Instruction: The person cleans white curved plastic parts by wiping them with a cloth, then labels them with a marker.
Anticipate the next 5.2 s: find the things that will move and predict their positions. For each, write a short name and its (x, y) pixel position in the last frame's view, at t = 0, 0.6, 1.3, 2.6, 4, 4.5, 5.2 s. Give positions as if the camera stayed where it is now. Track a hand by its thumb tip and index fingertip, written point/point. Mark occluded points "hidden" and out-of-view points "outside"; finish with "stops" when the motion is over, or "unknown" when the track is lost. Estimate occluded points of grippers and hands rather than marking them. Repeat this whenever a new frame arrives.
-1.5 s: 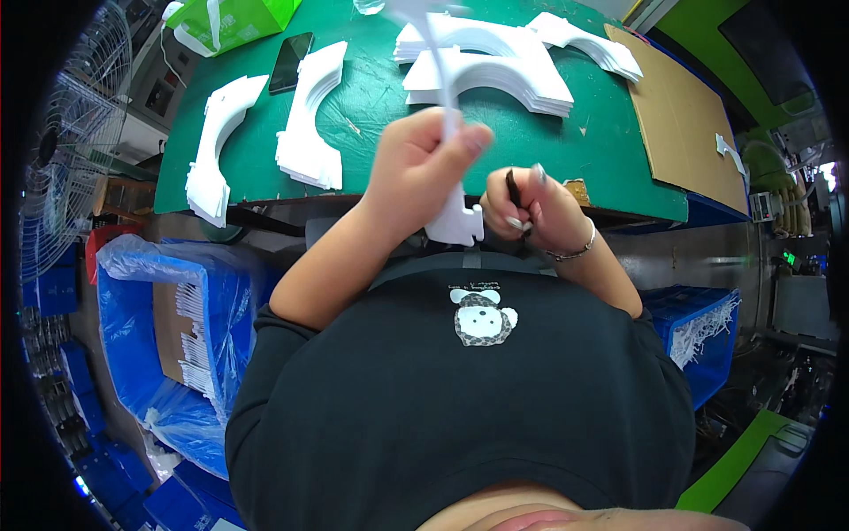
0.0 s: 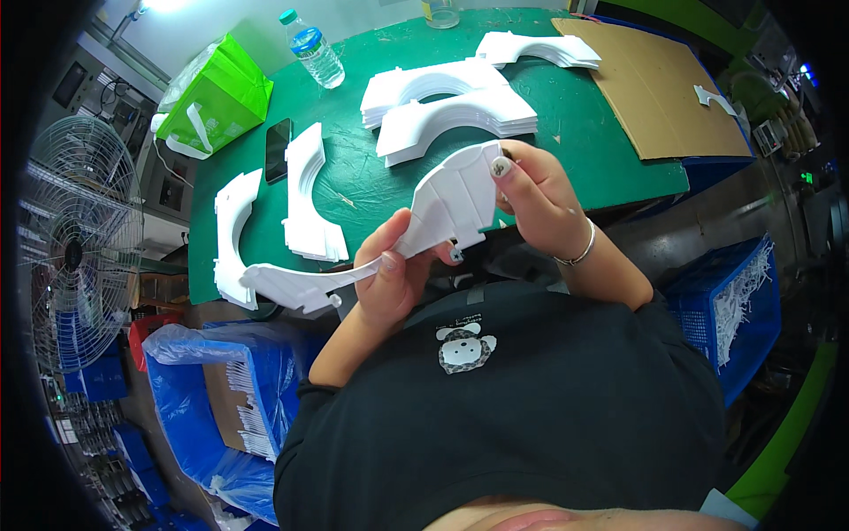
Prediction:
white curved plastic part: (378, 265) (395, 291) (380, 296) (400, 236) (397, 240) (399, 242) (335, 248)
small black trimming knife: (505, 155) (474, 190) (458, 198) (468, 159) (498, 162) (495, 182) (494, 163)
left hand: (378, 261)/(396, 204) (442, 253)/(441, 205) (433, 240)/(429, 202) (391, 220)/(423, 226) (401, 232)/(407, 200) (402, 237)/(404, 204) (396, 276)/(399, 252)
right hand: (492, 164)/(487, 190) (452, 199)/(462, 206) (440, 206)/(452, 222) (444, 173)/(476, 188) (474, 177)/(516, 181) (479, 195)/(524, 194) (477, 174)/(502, 191)

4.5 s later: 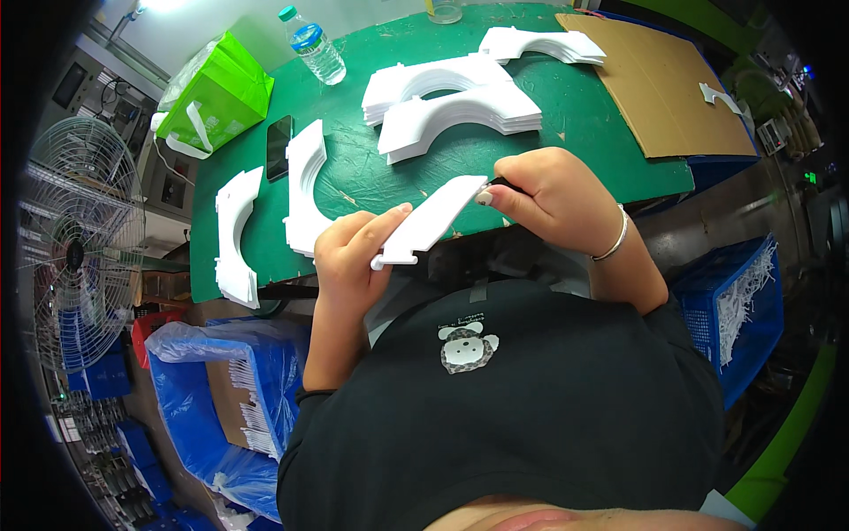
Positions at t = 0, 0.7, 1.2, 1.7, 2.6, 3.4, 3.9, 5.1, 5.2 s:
white curved plastic part: (401, 244) (337, 251) (351, 195) (295, 196) stops
white curved plastic part: (455, 101) (455, 101) (455, 101) (444, 106) (442, 211) (459, 237) (460, 247) (464, 255) (470, 275)
small black trimming knife: (499, 182) (498, 162) (498, 119) (476, 106) (485, 171) (462, 210) (467, 224) (467, 206) (481, 190)
left hand: (404, 237)/(405, 204) (398, 277)/(400, 254) (368, 235)/(383, 225) (295, 208)/(313, 188) (390, 217)/(411, 194) (429, 252)/(448, 223) (430, 266)/(452, 236) (439, 271)/(457, 246) (454, 292)/(474, 268)
right hand: (483, 195)/(528, 194) (480, 173)/(506, 190) (484, 131)/(497, 118) (479, 113)/(469, 92) (477, 182)/(461, 175) (470, 212)/(453, 191) (482, 231)/(455, 210) (485, 215)/(464, 194) (497, 189)/(479, 171)

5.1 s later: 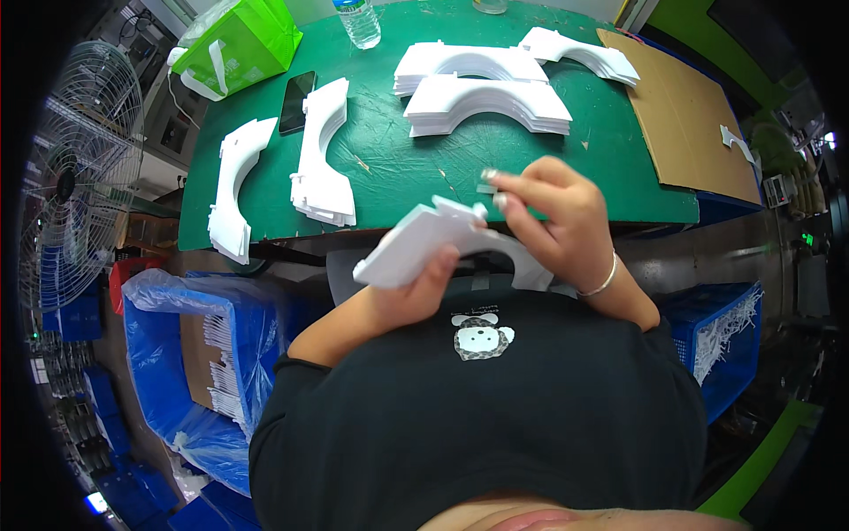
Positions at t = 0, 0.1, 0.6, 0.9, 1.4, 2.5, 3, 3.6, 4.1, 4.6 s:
white curved plastic part: (480, 240) (484, 261) (481, 254) (478, 252) (478, 269) (454, 194) (452, 179) (421, 150) (449, 150) (484, 182)
small black trimming knife: (496, 191) (511, 178) (500, 232) (495, 221) (507, 243) (538, 200) (520, 214) (496, 221) (487, 245) hidden
left hand: (458, 252)/(479, 230) (471, 275)/(494, 254) (458, 264)/(480, 241) (450, 260)/(472, 239) (449, 286)/(474, 251) (389, 182)/(402, 151) (452, 181)/(467, 189) (412, 147)/(433, 151) (440, 162)/(458, 158) (476, 192)/(481, 179)
right hand: (513, 203)/(496, 179) (527, 181)/(513, 160) (516, 233)/(491, 222) (516, 227)/(491, 215) (520, 237)/(494, 241) (514, 225)/(522, 222) (493, 224)/(494, 222) (488, 237)/(487, 233) (481, 272)/(490, 260) (473, 309)/(491, 281)

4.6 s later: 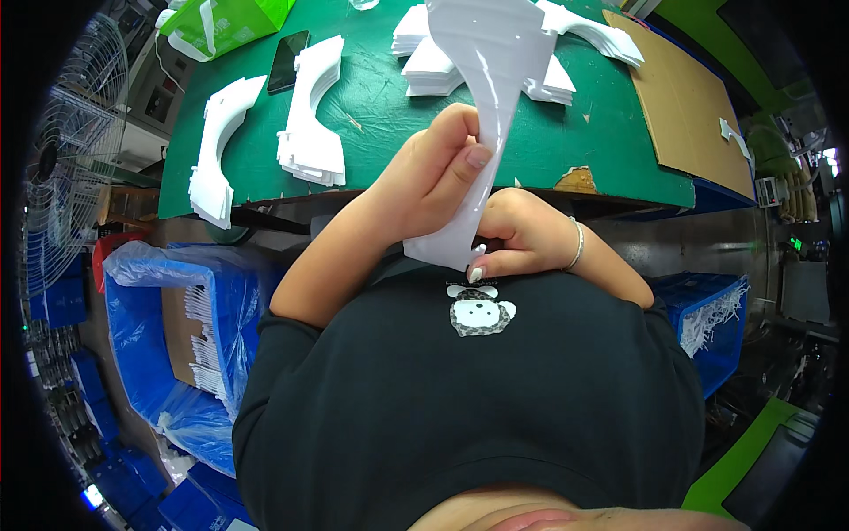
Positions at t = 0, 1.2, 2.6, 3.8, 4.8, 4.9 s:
white curved plastic part: (490, 139) (511, 149) (335, 97) hidden hidden hidden
white curved plastic part: (451, 60) (451, 60) (477, 45) (477, 161) (303, 108) (302, 104)
white curved plastic part: hidden hidden hidden (493, 45) (475, 52) (472, 48)
small black trimming knife: hidden hidden (515, 66) (537, 136) (514, 44) (513, 42)
left hand: (482, 148)/(486, 136) (502, 147)/(508, 146) (350, 121)/(346, 96) (424, 147)/(445, 132) (306, 113)/(287, 115) (306, 108)/(288, 114)
right hand: (471, 275)/(489, 246) (487, 286)/(462, 257) (497, 83)/(505, 68) (513, 152)/(495, 132) (507, 54)/(512, 39) (504, 52)/(511, 37)

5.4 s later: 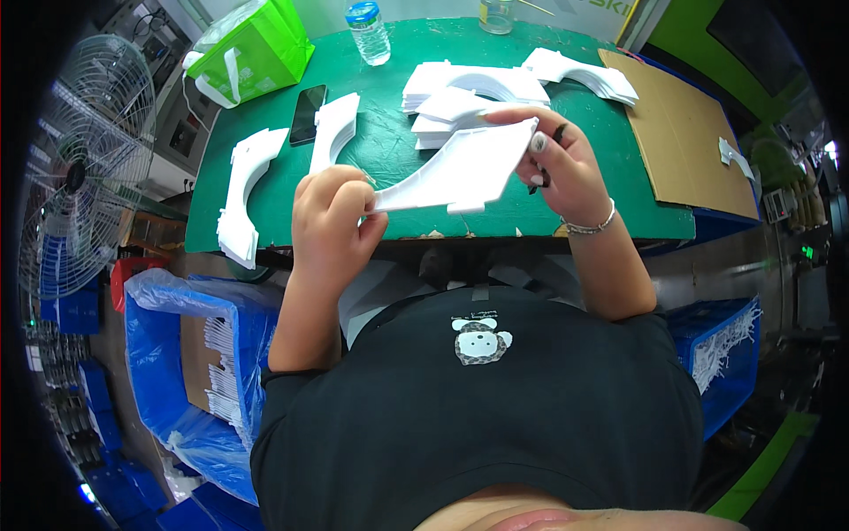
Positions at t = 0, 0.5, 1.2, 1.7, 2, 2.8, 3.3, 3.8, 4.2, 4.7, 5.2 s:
white curved plastic part: (391, 199) (402, 222) (419, 212) (413, 227) (410, 245) (420, 282) (416, 286) (394, 237) (396, 240) (397, 242) (411, 234)
small black trimming knife: (550, 149) (579, 187) (575, 162) hidden hidden (498, 187) (486, 200) (546, 172) (538, 177) stops
left hand: (375, 206)/(366, 205) (384, 213)/(373, 220) (435, 272)/(429, 264) (412, 227)/(436, 167) (431, 226)/(440, 180) (466, 254)/(465, 205) (468, 257)/(465, 210) (352, 226)/(410, 192) (358, 224)/(412, 192) (354, 231)/(413, 198) (434, 218)/(449, 197)
right hand: (525, 139)/(490, 118) (529, 204)/(501, 156) (548, 156)/(519, 138) (531, 158)/(514, 145) (526, 160)/(520, 149) (479, 195)/(491, 204) (472, 204)/(483, 220) (520, 179)/(524, 194) (523, 189)/(519, 201) (523, 189)/(519, 201) (510, 177)/(532, 197)

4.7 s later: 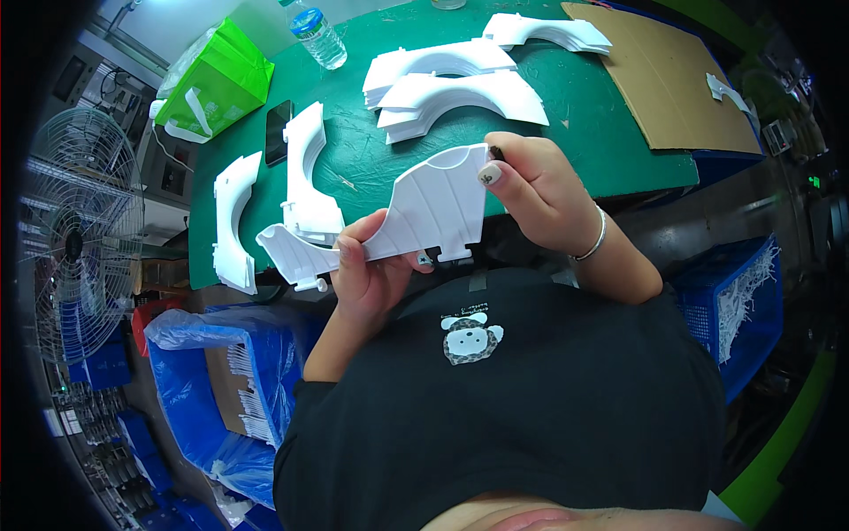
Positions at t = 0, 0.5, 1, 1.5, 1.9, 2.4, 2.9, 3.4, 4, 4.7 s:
white curved plastic part: (369, 248) (381, 238) (396, 220) (399, 222) (376, 196) (390, 227) (388, 233) (313, 202) (300, 182) (277, 176)
white curved plastic part: (459, 84) (459, 84) (459, 84) (459, 84) (459, 84) (459, 84) (459, 84) (459, 84) (455, 87) (388, 165)
small black trimming knife: (495, 153) (501, 151) (468, 154) (500, 137) (529, 123) (508, 141) (505, 147) (545, 96) (560, 105) hidden
left hand: (325, 245)/(375, 200) (399, 217)/(414, 191) (379, 197)/(413, 205) (383, 207)/(416, 217) (364, 206)/(374, 175) (380, 227)/(386, 185) (383, 233)/(391, 192) (338, 205)/(347, 179) (298, 203)/(320, 188) (364, 196)/(379, 157)
right hand: (479, 168)/(484, 180) (467, 157)/(501, 172) (435, 166)/(473, 167) (422, 183)/(457, 183) (488, 141)/(524, 147) (484, 156)/(516, 160) (475, 164)/(522, 169) (516, 96)/(535, 121) (533, 108)/(550, 112) (538, 155)/(532, 158)

